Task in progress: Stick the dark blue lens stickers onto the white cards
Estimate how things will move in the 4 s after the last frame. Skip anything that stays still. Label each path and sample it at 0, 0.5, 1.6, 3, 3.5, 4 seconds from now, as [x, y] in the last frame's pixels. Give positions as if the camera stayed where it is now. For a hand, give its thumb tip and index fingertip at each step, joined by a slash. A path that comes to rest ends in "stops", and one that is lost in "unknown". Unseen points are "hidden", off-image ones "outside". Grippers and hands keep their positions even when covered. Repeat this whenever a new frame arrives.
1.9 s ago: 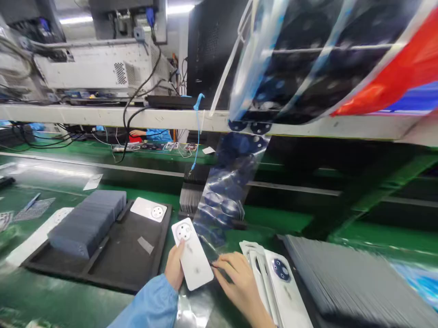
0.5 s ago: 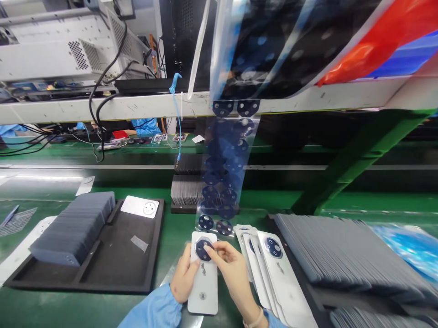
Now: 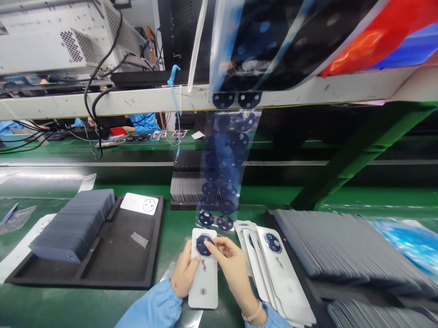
white card: [203, 268] [204, 271] [198, 269] [273, 270] stops
dark blue lens sticker: [204, 244] [204, 245] [196, 242] [266, 255] stops
white card: [140, 204] [140, 204] [140, 204] [140, 204] [137, 206] [140, 234]
left hand: [200, 251]/[204, 241] [201, 254]/[203, 245] [195, 241]/[197, 239] [191, 242]/[201, 244] unknown
right hand: [207, 243]/[211, 244] [207, 242]/[210, 244] [201, 253]/[204, 225] [225, 240]/[227, 218] [146, 217]/[149, 196] [148, 214]/[152, 202]

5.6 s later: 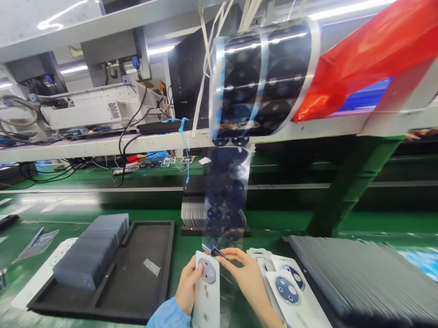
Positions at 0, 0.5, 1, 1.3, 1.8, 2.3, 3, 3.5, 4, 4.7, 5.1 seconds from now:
white card: [207, 290] [209, 291] [207, 291] [206, 294] [196, 290] [203, 297] [208, 300] [200, 292] [213, 297] [223, 297] [222, 296]
dark blue lens sticker: hidden hidden hidden hidden hidden [214, 254] [217, 256] [231, 277] [226, 262] [216, 270] [217, 269]
left hand: [203, 263]/[207, 254] [206, 264]/[211, 266] [202, 261]/[206, 257] [203, 266]/[207, 263] [190, 256]/[196, 247] [201, 266]/[208, 260] [208, 271]/[214, 266] [194, 257]/[199, 249] [207, 264]/[209, 263] [210, 267]/[214, 259] [209, 267]/[213, 261]
right hand: [217, 256]/[220, 254] [226, 255]/[227, 257] [223, 256]/[224, 241] [224, 255]/[226, 239] [229, 259]/[224, 249] [223, 259]/[224, 244] [224, 261]/[218, 256] [226, 270]/[234, 273] [225, 259]/[224, 248] [216, 265]/[217, 256] [216, 266]/[218, 255]

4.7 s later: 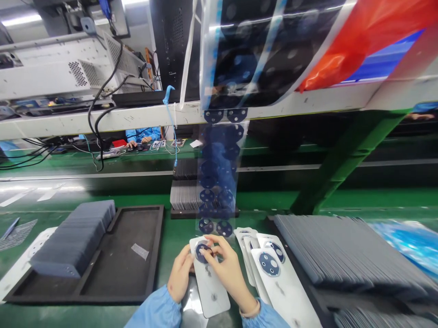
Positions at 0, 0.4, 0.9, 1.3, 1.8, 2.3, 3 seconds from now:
white card: [209, 277] [209, 276] [209, 277] [209, 278] [209, 278] [209, 277] [202, 269]
dark blue lens sticker: [203, 252] [204, 252] [204, 252] [203, 252] [203, 252] [204, 252] [195, 246]
right hand: [203, 248]/[204, 239] [203, 249]/[205, 238] [204, 249]/[206, 238] [203, 249]/[207, 238] [203, 249]/[206, 238] [204, 249]/[205, 239] [203, 250]/[212, 231]

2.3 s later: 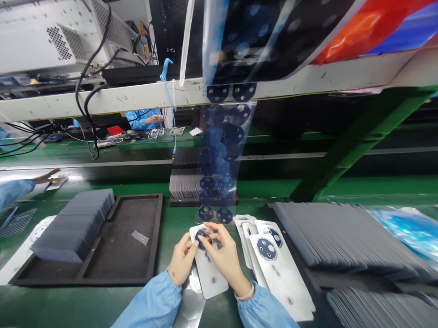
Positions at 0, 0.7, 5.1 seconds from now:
white card: [208, 261] [201, 254] hidden
dark blue lens sticker: [203, 239] [194, 233] hidden
left hand: [199, 240]/[202, 231] [193, 233]/[192, 230] [90, 260]/[95, 241]
right hand: [203, 236]/[204, 226] [202, 236]/[211, 218] unknown

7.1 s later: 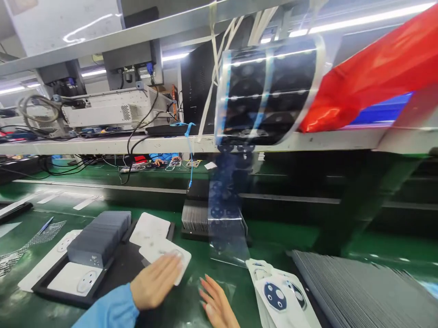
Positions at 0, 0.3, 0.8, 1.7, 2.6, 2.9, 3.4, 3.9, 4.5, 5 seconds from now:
clear sticker backing strip: [229, 205] [229, 205] [227, 203] [228, 210] [217, 208] [228, 201] stops
white card: [166, 258] [197, 278] [209, 271] [209, 273] [197, 259] [217, 277] [223, 281] stops
dark blue lens sticker: hidden hidden hidden hidden [225, 275] [218, 264] stops
left hand: [165, 279]/[180, 267] [203, 302]/[202, 265] [210, 246]/[212, 249] [208, 253]/[207, 259] [192, 240]/[195, 243] [208, 254]/[215, 265] [215, 260]/[221, 262] [212, 263]/[216, 262] [212, 263]/[216, 262] [213, 263]/[219, 266]
right hand: [207, 293]/[199, 276] [214, 276]/[208, 269] [236, 254]/[246, 231] [237, 272]/[231, 258] [230, 267]/[234, 263] [224, 266]/[232, 258] [225, 267]/[237, 264] stops

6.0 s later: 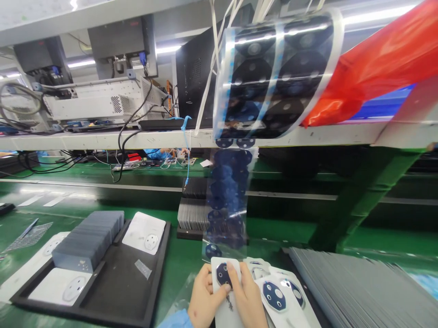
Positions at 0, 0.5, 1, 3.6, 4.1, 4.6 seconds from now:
white card: [227, 293] [228, 276] [276, 284] [302, 305] stops
dark blue lens sticker: [225, 275] [228, 257] [269, 267] [281, 272] stops
white card: hidden hidden [144, 232] [195, 263] [220, 294] [225, 295]
dark blue lens sticker: hidden hidden hidden [206, 282] [218, 269] [220, 268]
left hand: [232, 282]/[225, 272] [190, 246]/[199, 252] [150, 251]/[149, 226] [194, 242]/[192, 235] [211, 260]/[206, 257] [210, 262]/[207, 259]
right hand: [229, 263]/[230, 274] [235, 265]/[232, 260] [276, 260]/[284, 249] [210, 282]/[210, 283] [224, 266]/[227, 265] [223, 267]/[228, 273]

